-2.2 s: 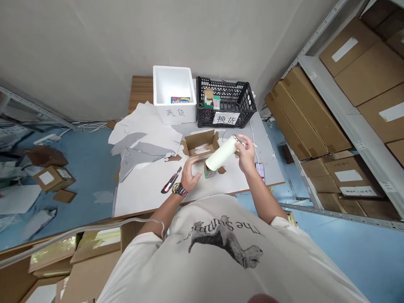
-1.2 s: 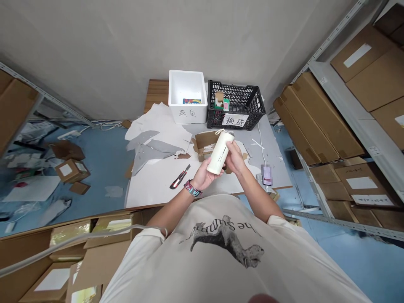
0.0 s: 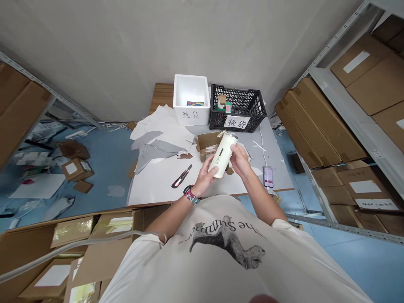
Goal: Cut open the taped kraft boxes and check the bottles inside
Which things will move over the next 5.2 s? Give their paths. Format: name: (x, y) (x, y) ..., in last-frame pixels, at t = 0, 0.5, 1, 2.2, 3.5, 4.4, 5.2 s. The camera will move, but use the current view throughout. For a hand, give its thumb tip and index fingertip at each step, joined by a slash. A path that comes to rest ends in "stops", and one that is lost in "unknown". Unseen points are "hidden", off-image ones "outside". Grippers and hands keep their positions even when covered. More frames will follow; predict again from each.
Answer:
cream bottle: (223, 155) (232, 154) (229, 157) (220, 166) (221, 168) (236, 102) hidden
green product box: (218, 170) (218, 170) (218, 167) (219, 169) (220, 169) (235, 104) (243, 114)
left hand: (217, 165)/(217, 156) (218, 166)/(217, 158) (221, 172)/(217, 164) (221, 173)/(215, 166) (220, 175)/(218, 165) (237, 109)/(234, 99) (201, 148)/(195, 147)
right hand: (231, 144)/(228, 145) (239, 149)/(244, 139) (234, 154)/(240, 144) (223, 168)/(217, 161) (222, 173)/(223, 161) (238, 108)/(238, 96) (221, 146)/(223, 142)

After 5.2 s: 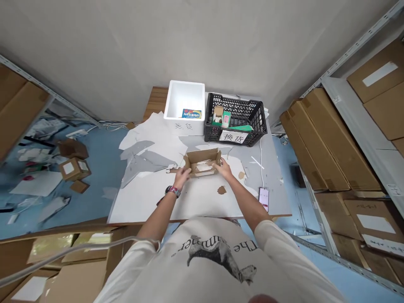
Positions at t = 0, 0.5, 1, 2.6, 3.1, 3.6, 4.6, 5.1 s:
open kraft shipping box: (203, 162) (211, 172) (287, 257) hidden hidden hidden hidden hidden
yellow-taped kraft box: hidden hidden hidden outside (86, 292) (67, 293) (160, 173) (161, 177)
yellow-taped kraft box: hidden hidden hidden outside outside outside outside (77, 293)
left hand: (190, 167)/(185, 164) (198, 175)/(195, 170) (266, 236)/(263, 225) (81, 300)/(88, 293) unknown
right hand: (214, 165)/(217, 159) (226, 181)/(225, 178) unknown

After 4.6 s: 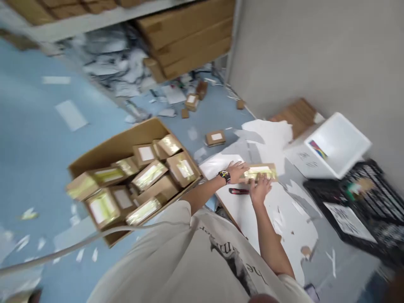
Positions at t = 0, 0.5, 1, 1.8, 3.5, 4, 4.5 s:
yellow-taped kraft box: (149, 176) (153, 176) (154, 170) (179, 149) (255, 156) stops
yellow-taped kraft box: (169, 146) (169, 146) (169, 146) hidden (165, 145) (144, 156) (218, 160)
left hand: (244, 181)/(249, 170) (140, 181)/(131, 178) (134, 177)/(133, 173) (180, 151)/(176, 139) (165, 144)/(162, 141) (135, 162)/(141, 157) (214, 166)/(213, 158)
right hand: (251, 178)/(257, 171) (162, 175)/(161, 168) (164, 166)/(168, 160) (198, 150)/(203, 147) unknown

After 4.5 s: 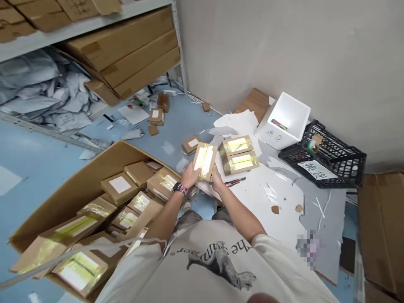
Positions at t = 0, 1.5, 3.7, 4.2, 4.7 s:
yellow-taped kraft box: (241, 162) (242, 164) (275, 204) (288, 207) (270, 203)
yellow-taped kraft box: (204, 162) (218, 139) stops
left hand: (202, 170)/(199, 163) (216, 155)/(214, 140) unknown
right hand: (210, 164)/(207, 161) (243, 165)/(253, 161) (297, 217)/(286, 212) (314, 217)/(300, 211) (283, 212)/(281, 206)

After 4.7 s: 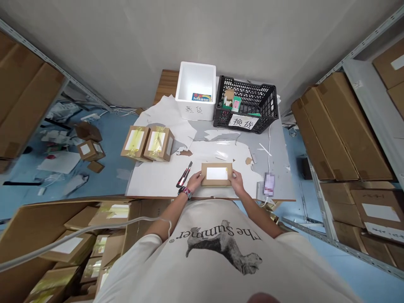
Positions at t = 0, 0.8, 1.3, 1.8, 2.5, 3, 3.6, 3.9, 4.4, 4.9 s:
red and black utility knife: (184, 175) (184, 163) (241, 159) (236, 158) (215, 166) (213, 166) (240, 169) stops
left hand: (204, 174)/(204, 170) (193, 166)/(193, 169) (204, 172)/(197, 163) (208, 175)/(199, 157) (209, 176)/(199, 158) (207, 177)/(199, 158) (208, 176)/(200, 159) (208, 175)/(200, 158) (215, 177)/(208, 158) (214, 176)/(208, 158)
right hand: (230, 175)/(230, 170) (235, 171)/(234, 170) (233, 162)/(237, 165) (234, 164)/(234, 161) (220, 168)/(215, 167) (216, 168)/(213, 164) (247, 170)/(242, 170) (252, 171)/(245, 170) (243, 171)/(239, 169) (246, 171)/(242, 169)

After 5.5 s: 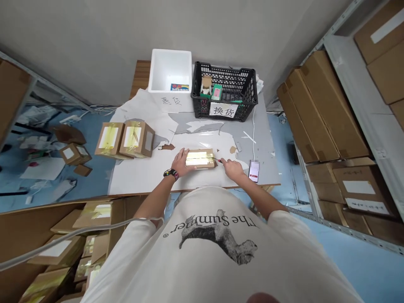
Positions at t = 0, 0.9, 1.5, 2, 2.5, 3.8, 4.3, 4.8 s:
red and black utility knife: (220, 161) (221, 160) (229, 162) (221, 153) (226, 161) (220, 162) (218, 161) (222, 155)
left hand: (196, 167)/(188, 149) (196, 166)/(189, 148) (197, 167)/(189, 149) (204, 162)/(203, 149) (203, 157)/(204, 149) (206, 158)/(207, 150) stops
right hand: (227, 167)/(222, 159) (226, 165)/(223, 160) (231, 166)/(229, 161) (223, 158)/(221, 154) (228, 162)/(225, 158) (223, 166)/(220, 159) (221, 166)/(219, 158) (225, 160)/(221, 152)

